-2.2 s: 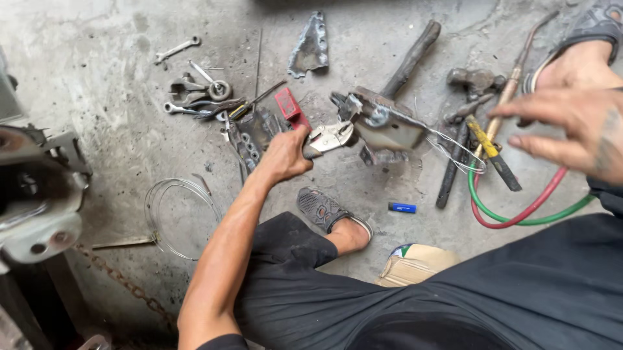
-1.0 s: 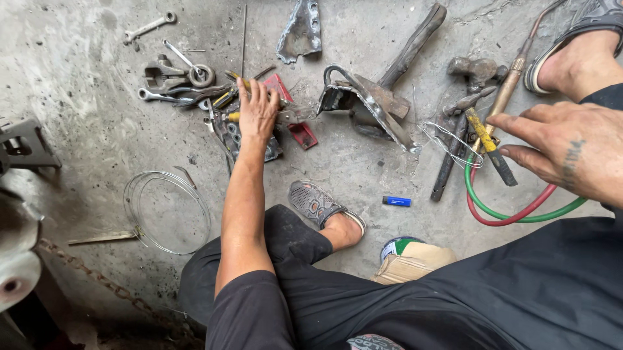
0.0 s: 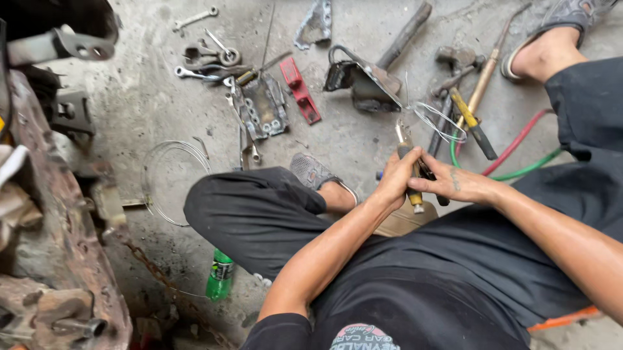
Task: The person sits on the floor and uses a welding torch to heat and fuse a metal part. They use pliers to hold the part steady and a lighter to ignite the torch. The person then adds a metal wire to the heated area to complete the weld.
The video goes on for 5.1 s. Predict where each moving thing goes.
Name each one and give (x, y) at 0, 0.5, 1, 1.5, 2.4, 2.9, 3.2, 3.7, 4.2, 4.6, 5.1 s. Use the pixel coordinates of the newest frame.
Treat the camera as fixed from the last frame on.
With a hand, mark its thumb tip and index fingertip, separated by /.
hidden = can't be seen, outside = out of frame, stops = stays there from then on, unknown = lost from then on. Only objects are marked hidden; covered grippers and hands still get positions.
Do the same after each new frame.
yellow-handled locking pliers: (409, 160) (372, 159) (354, 134) stops
brass welding torch: (482, 83) (482, 83) (480, 93) (482, 89) outside (354, 65) (359, 26) outside (401, 2) (427, 52) (435, 41)
blue lighter: (380, 176) (380, 176) (380, 176) (381, 150) (385, 63) (315, 63) (312, 19) (375, 64) (383, 44) outside outside
left hand: (415, 146)/(421, 148) (374, 149)/(374, 147) (355, 154)/(349, 143) (392, 185)/(392, 181) (400, 63)/(404, 58) (345, 54)/(353, 55) (330, 12)/(342, 30) (381, 55)/(387, 65) (390, 40)/(396, 51) outside outside
right hand: (408, 184)/(413, 148) (406, 147)/(414, 125) (458, 118)/(481, 105) (461, 99)/(475, 98) (472, 40)/(462, 37) (361, 147)/(372, 78) (398, 110)/(397, 31) (398, 74)/(406, 4) (413, 64)/(420, 1) (471, 119)/(460, 62) (477, 112)/(467, 54)

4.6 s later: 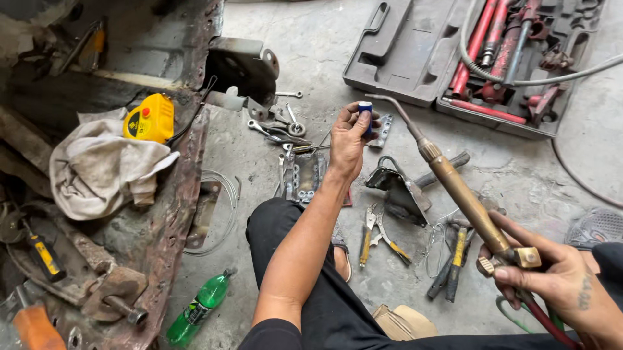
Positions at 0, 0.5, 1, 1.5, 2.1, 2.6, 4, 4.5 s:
brass welding torch: (465, 199) (470, 194) (465, 199) (461, 200) (452, 202) (452, 204) (486, 178) (539, 198)
blue lighter: (365, 118) (352, 118) (358, 123) (358, 121) (351, 125) (354, 123) (427, 238) (414, 250)
left hand: (365, 113)/(366, 108) (351, 113)/(341, 107) (354, 115)/(362, 107) (345, 106)/(363, 107) (344, 111)/(355, 102) (335, 105)/(359, 119) (435, 248)/(427, 242) (388, 253)/(387, 249)
right hand: (497, 273)/(495, 221) (503, 268)/(502, 217) (497, 269)/(496, 219) (495, 271)/(492, 221) (486, 273)/(481, 222) (488, 275)/(479, 224) (508, 235)/(499, 220) (560, 234)/(547, 226)

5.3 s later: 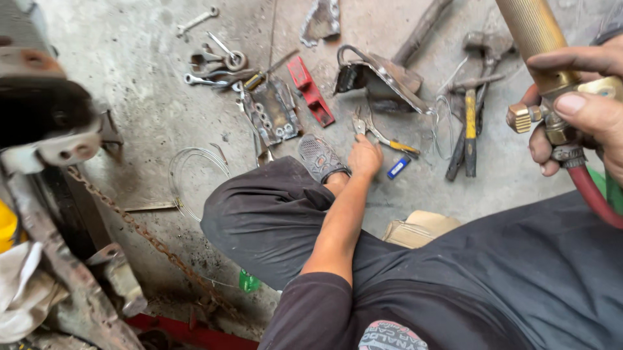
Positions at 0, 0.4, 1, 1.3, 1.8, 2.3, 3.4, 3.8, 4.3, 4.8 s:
yellow-handled locking pliers: (372, 136) (373, 139) (370, 146) (379, 142) (350, 107) (311, 72) (320, 81) (308, 84) (345, 88) (353, 93)
brass welding torch: (533, 31) (519, 41) (524, 41) (512, 14) (467, 11) (426, 19) (419, 15) (389, 37) outside (436, 15)
left hand: (383, 139)/(360, 134) (393, 134)/(356, 145) (358, 127)/(372, 127) (349, 149)/(388, 116) (374, 105)/(372, 75) (337, 61)/(335, 36) (372, 109)/(383, 56) (346, 117)/(372, 45) (363, 84)/(387, 75) (380, 105)/(394, 62)
right hand: (569, 95)/(544, 60) (548, 112)/(522, 76) (538, 92)/(518, 55) (523, 96)/(509, 56) (473, 120)/(472, 85) (441, 116)/(445, 90) (461, 68)/(446, 75) (451, 77)/(434, 86) (487, 83)/(476, 70) (445, 118)/(460, 84)

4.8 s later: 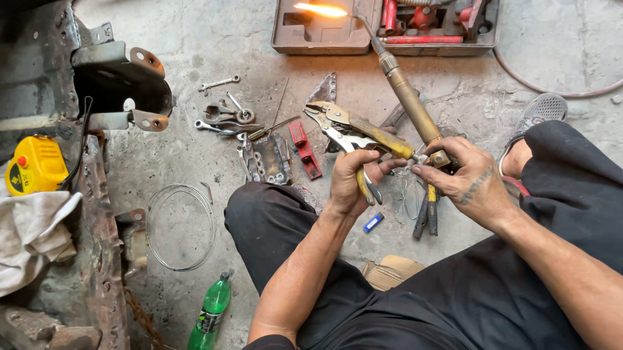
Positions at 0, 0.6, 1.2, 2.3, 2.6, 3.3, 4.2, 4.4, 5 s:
yellow-handled locking pliers: (357, 139) (349, 139) (379, 102) (355, 94) (354, 95) (349, 190) (352, 209) (354, 211) (347, 209)
brass welding torch: (412, 104) (415, 104) (470, 105) (491, 133) (494, 129) (464, 119) (463, 129) (461, 126) (479, 158)
triangular metal plate with holes: (324, 90) (324, 90) (324, 90) (324, 90) (312, 92) (337, 133) (368, 162) stops
left hand: (373, 154)/(383, 129) (360, 153)/(375, 130) (364, 80)/(394, 91) (332, 74)/(363, 80) (338, 74)/(354, 83) (358, 195)/(355, 195) (361, 218)/(359, 215) (358, 222)/(358, 218) (348, 220)/(350, 216)
right hand: (417, 170)/(426, 149) (431, 158)/(428, 143) (502, 182)/(489, 162) (510, 182)/(499, 165) (520, 182)/(509, 165) (486, 170)/(475, 152) (478, 159)/(472, 138) (478, 162)/(475, 134) (508, 210)/(497, 160)

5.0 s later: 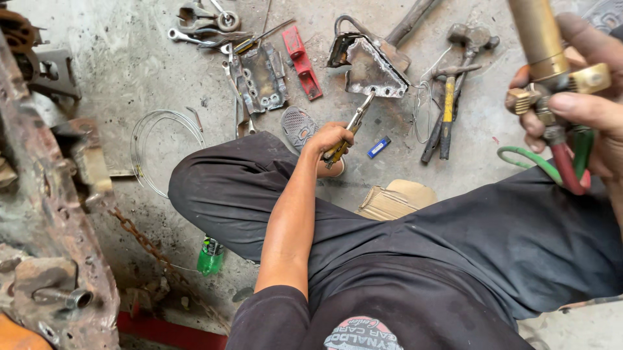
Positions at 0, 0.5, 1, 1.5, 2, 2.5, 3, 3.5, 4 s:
brass welding torch: (538, 37) (516, 56) (555, 61) (533, 66) (529, 65) (527, 67) stops
right hand: (566, 105)/(561, 38) (538, 117)/(543, 46) (549, 142)/(569, 42) (535, 129)/(553, 52) (533, 126)/(549, 54) (534, 128)/(547, 60) (537, 126)/(545, 61) stops

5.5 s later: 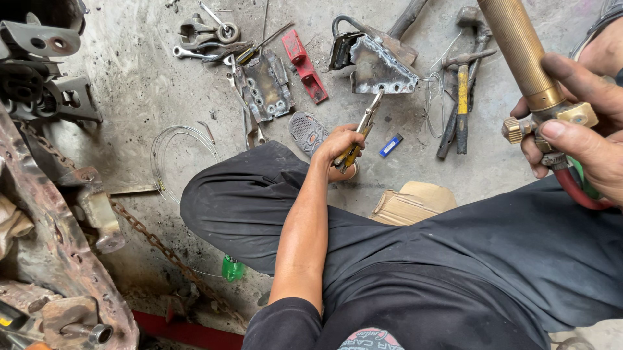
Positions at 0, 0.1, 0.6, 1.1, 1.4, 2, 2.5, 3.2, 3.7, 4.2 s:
yellow-handled locking pliers: (361, 129) (361, 129) (361, 129) (361, 128) (361, 129) (363, 127) (362, 129) (364, 130) (363, 125) (346, 123)
brass welding torch: (517, 49) (516, 48) (515, 48) (513, 49) (510, 50) (508, 52) (515, 50) (524, 64) (514, 62) (507, 50)
triangular metal plate with holes: (380, 68) (379, 68) (380, 67) (379, 67) (380, 68) (381, 67) (381, 67) (381, 67) (374, 62) (339, 59)
dark metal bracket with loop: (346, 51) (346, 51) (346, 51) (346, 51) (346, 51) (346, 51) (346, 51) (346, 51) (348, 65) (403, 74)
left hand: (362, 143)/(366, 136) (362, 143)/(366, 136) (362, 142)/(366, 137) (361, 141)/(365, 138) (362, 140)/(364, 138) (364, 137)/(365, 138) (363, 134)/(366, 137) (365, 135)/(368, 139) (363, 130)/(366, 134) (351, 124)/(356, 128)
right hand: (550, 123)/(547, 57) (549, 123)/(546, 58) (549, 125)/(546, 57) (546, 124)/(541, 59) (544, 124)/(539, 59) (537, 126)/(536, 62) (545, 127)/(544, 62) (556, 141)/(554, 86) (546, 140)/(543, 87) (521, 112)/(525, 60)

